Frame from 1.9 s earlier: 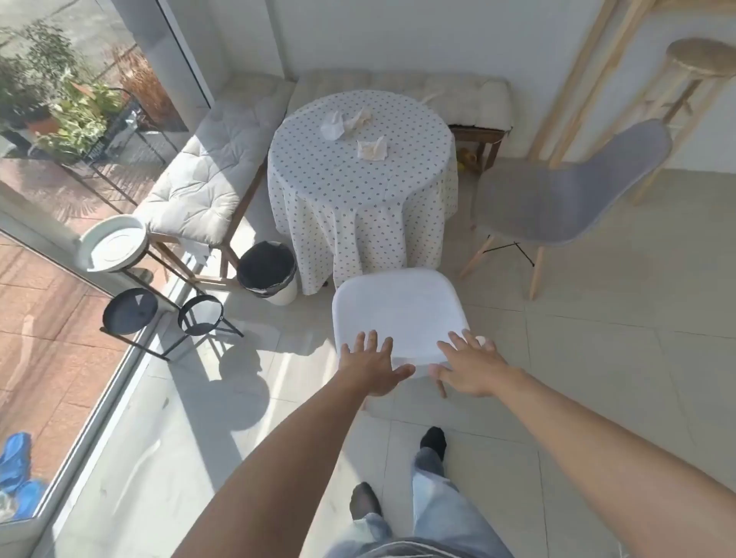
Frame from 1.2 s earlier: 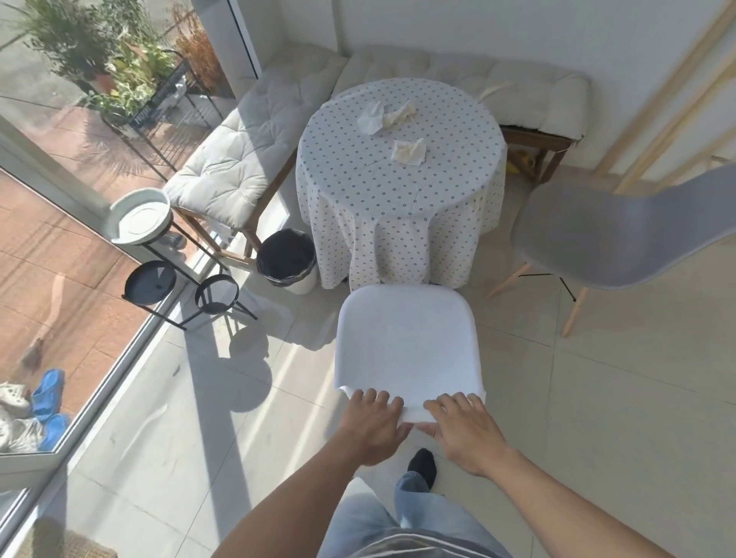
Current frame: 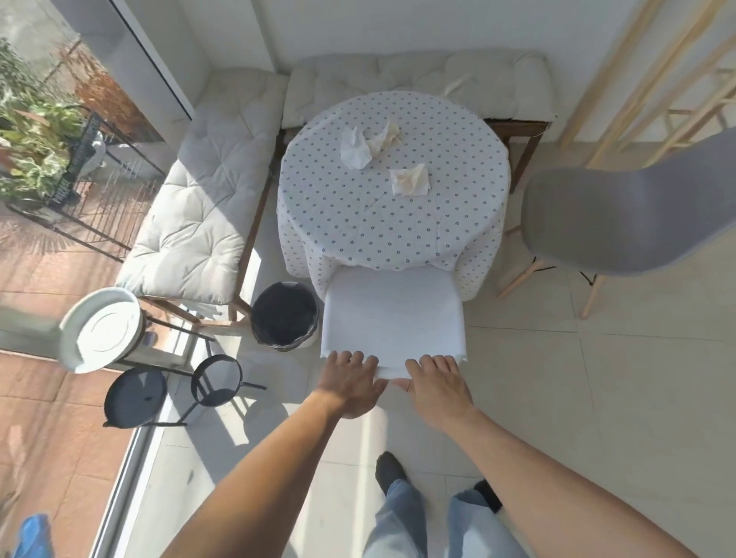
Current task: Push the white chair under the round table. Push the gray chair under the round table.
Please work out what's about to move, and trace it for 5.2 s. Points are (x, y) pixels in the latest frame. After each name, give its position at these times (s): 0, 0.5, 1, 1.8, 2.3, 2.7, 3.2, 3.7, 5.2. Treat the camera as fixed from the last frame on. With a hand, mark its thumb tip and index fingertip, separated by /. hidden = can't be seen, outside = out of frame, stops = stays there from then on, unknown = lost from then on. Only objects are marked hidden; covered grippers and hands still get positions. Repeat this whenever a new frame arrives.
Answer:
gray chair: (621, 219) (621, 219) (621, 219) (621, 219) (621, 219) (621, 219) (621, 219) (621, 219) (527, 191)
left hand: (383, 378)/(368, 364) (380, 340)/(383, 314) (540, 277)/(520, 244) outside/(716, 143) outside/(712, 78) (708, 98)/(666, 93) outside/(704, 137) outside (665, 114)/(638, 137)
right hand: (397, 378)/(415, 368) (415, 340)/(433, 322) (577, 276)/(592, 260) outside outside outside/(717, 71) outside outside (660, 110)/(637, 117)

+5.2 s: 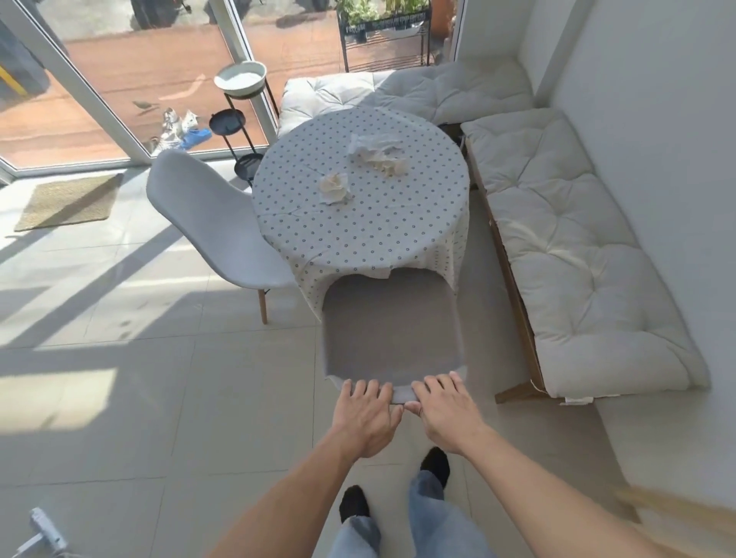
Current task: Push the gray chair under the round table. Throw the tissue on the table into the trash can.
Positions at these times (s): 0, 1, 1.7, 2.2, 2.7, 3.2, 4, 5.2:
square stained tissue: (335, 188) (335, 188) (335, 188) (335, 188) (338, 188) (343, 176) (351, 158) (266, 159)
crumpled white tissue: (371, 145) (371, 145) (371, 145) (371, 145) (371, 145) (376, 149) (368, 158) (275, 156)
twisted stained tissue: (385, 164) (385, 164) (385, 164) (385, 164) (376, 164) (375, 181) (363, 179) (278, 164)
left hand: (401, 404)/(384, 385) (354, 291)/(347, 272) (281, 186)/(282, 171) (324, 179)/(329, 161) (324, 183)/(331, 186) (347, 134)/(356, 136) (340, 147)/(348, 151) (257, 155)/(266, 155)
right hand: (409, 399)/(418, 387) (385, 287)/(397, 276) (322, 180)/(341, 175) (354, 150)/(368, 142) (369, 162)/(375, 163) (380, 185)/(376, 179) (359, 176)/(360, 170) (278, 162)/(273, 162)

